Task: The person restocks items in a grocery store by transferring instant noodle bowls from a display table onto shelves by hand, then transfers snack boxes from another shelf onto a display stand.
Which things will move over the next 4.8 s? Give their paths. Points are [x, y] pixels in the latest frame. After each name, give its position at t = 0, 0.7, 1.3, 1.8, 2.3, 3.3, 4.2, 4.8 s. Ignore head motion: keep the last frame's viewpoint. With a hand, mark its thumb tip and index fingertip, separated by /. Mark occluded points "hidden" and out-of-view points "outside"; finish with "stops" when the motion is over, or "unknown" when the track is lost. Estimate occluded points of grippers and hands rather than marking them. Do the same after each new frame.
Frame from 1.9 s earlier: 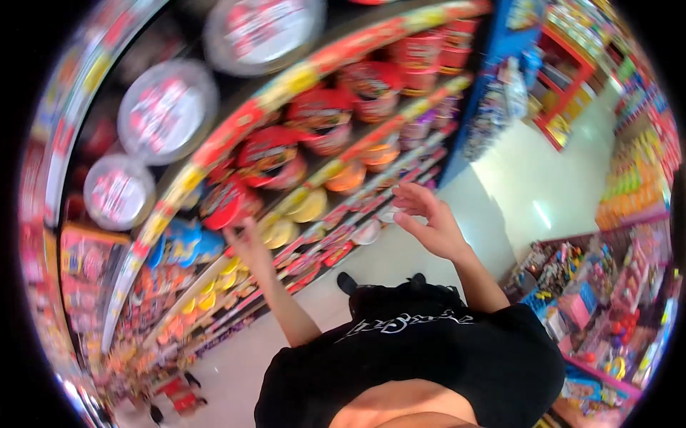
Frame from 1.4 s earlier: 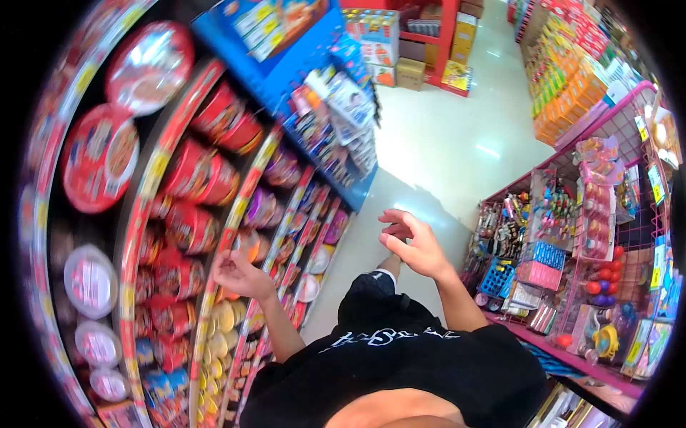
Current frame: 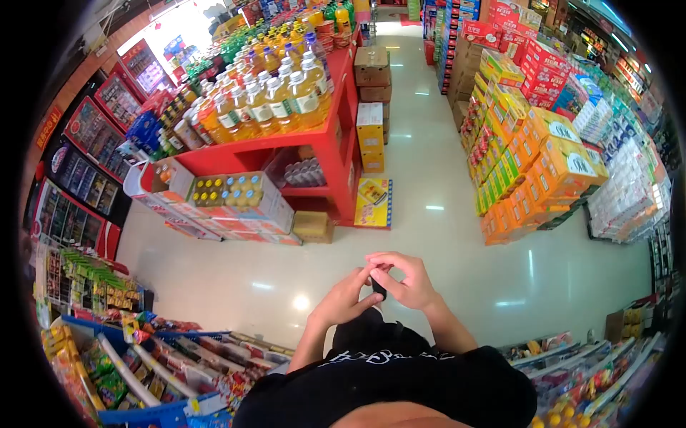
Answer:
red noodle bowl with yellow-marked lid: [340, 41] [340, 41] [340, 41] [340, 41] [340, 41] [388, 68] [421, 182] [398, 389]
left hand: [382, 297]/[377, 263] [426, 112]/[421, 106] [403, 74]/[392, 75] [374, 40]/[365, 41] [352, 33]/[342, 40] [395, 64]/[397, 72] [441, 180]/[442, 183] [416, 394]/[419, 383]
right hand: [376, 272]/[372, 261] [439, 133]/[443, 133] [418, 54]/[416, 54] [394, 36]/[392, 34] [360, 32]/[357, 33] [387, 54]/[386, 54] [414, 169]/[397, 165] [387, 385]/[369, 374]

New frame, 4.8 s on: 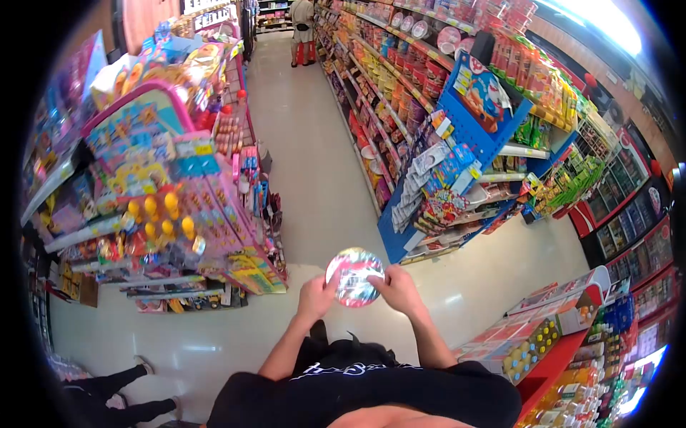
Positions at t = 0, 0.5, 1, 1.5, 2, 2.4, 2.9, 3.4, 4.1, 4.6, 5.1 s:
red noodle bowl with yellow-marked lid: [355, 277] [383, 145] [395, 77] [412, 55] [421, 59] stops
left hand: [338, 276]/[332, 285] [377, 141]/[364, 146] [388, 76]/[380, 76] [403, 59]/[402, 51] [419, 60]/[419, 52] [412, 68]/[412, 64] [415, 146]/[418, 146] [432, 306]/[412, 314] outside outside unknown
right hand: [370, 279]/[387, 285] [397, 148]/[402, 159] [405, 82]/[406, 88] [412, 59]/[412, 62] [412, 63]/[419, 65] [403, 75]/[413, 78] [402, 136]/[413, 143] [422, 276]/[430, 299] outside unknown

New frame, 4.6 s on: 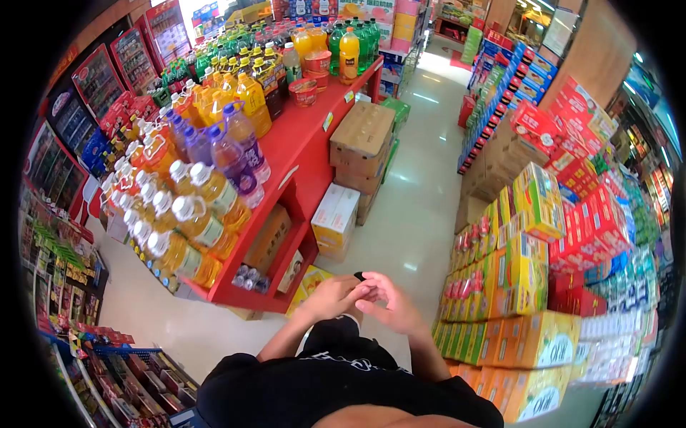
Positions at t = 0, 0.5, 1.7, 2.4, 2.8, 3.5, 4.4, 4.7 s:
red instant noodle bowl: [317, 62] [317, 62] [322, 61] [334, 278] outside outside hidden hidden
left hand: [364, 291]/[361, 289] [396, 132]/[391, 130] [347, 70]/[330, 61] [381, 266]/[322, 314] [306, 420]/outside outside unknown
right hand: [358, 306]/[363, 275] [395, 125]/[396, 117] [335, 53]/[328, 52] [307, 256]/[299, 287] outside outside unknown

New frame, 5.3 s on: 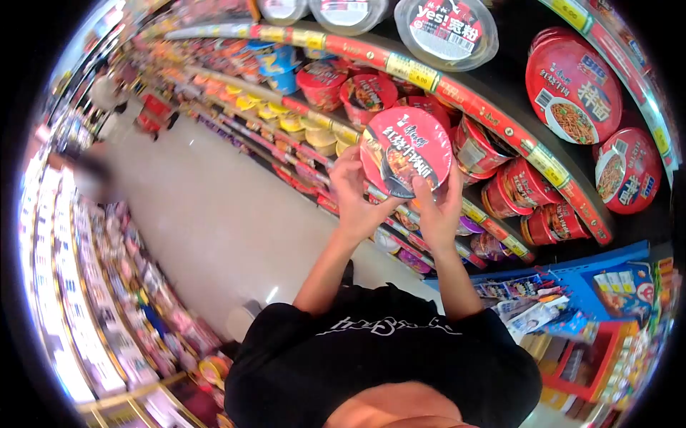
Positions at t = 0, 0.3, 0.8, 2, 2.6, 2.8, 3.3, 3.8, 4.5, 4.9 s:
red instant noodle bowl: [405, 151] [413, 109] [435, 124] stops
left hand: [408, 195]/[361, 162] [410, 129]/[384, 115] [432, 146]/[416, 137] outside outside unknown
right hand: [416, 181]/[438, 154] [407, 150]/[439, 132] [464, 255]/[487, 240] outside outside outside outside outside [618, 395]/[618, 393] [619, 397]/[619, 395]

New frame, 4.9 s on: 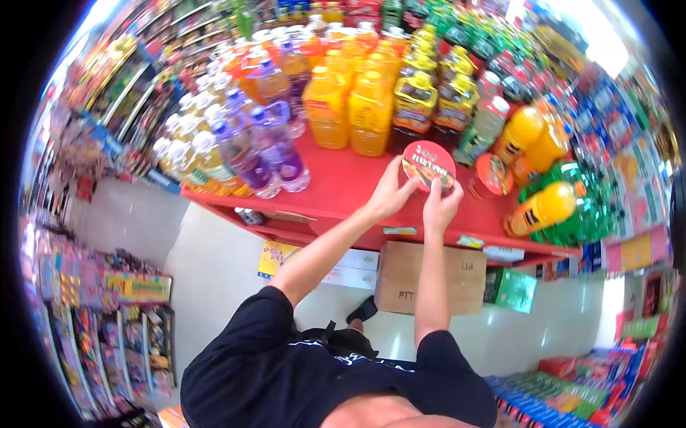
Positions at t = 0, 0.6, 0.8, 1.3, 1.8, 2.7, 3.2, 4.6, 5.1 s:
red instant noodle bowl: [428, 166] [133, 263] [105, 281] [80, 238] [70, 215] [62, 180] [68, 174] [83, 138] [83, 137]
left hand: [416, 180]/[401, 156] [130, 298]/[118, 269] [103, 303]/[93, 285] [77, 248]/[70, 254] [67, 219]/[61, 227] [62, 183]/[60, 190] [69, 175]/[64, 180] [82, 139]/[82, 133] [76, 153]/[76, 148]
right hand: [437, 179]/[449, 179] [130, 283]/[132, 260] [103, 294]/[96, 273] [81, 250]/[76, 237] [72, 221]/[69, 213] [61, 185]/[60, 182] [68, 174]/[68, 168] [80, 142]/[80, 139] [79, 153]/[78, 152]

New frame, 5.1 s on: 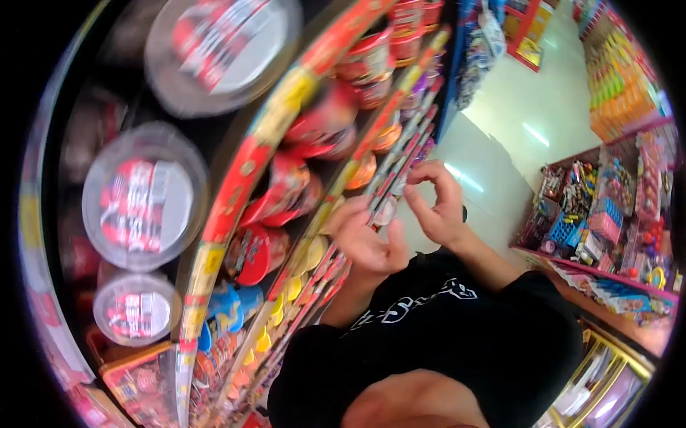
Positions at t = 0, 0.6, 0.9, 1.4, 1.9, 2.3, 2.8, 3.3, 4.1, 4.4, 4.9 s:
left hand: [401, 217]/[371, 198] [589, 145]/[598, 133] [587, 110]/[593, 99] [584, 38]/[586, 32] [588, 17]/[589, 12] [591, 13]/[591, 10] outside outside unknown
right hand: [407, 190]/[411, 176] [586, 143]/[589, 128] [584, 112]/[585, 100] [583, 39]/[583, 34] [589, 15]/[587, 11] [590, 12]/[590, 10] outside outside unknown

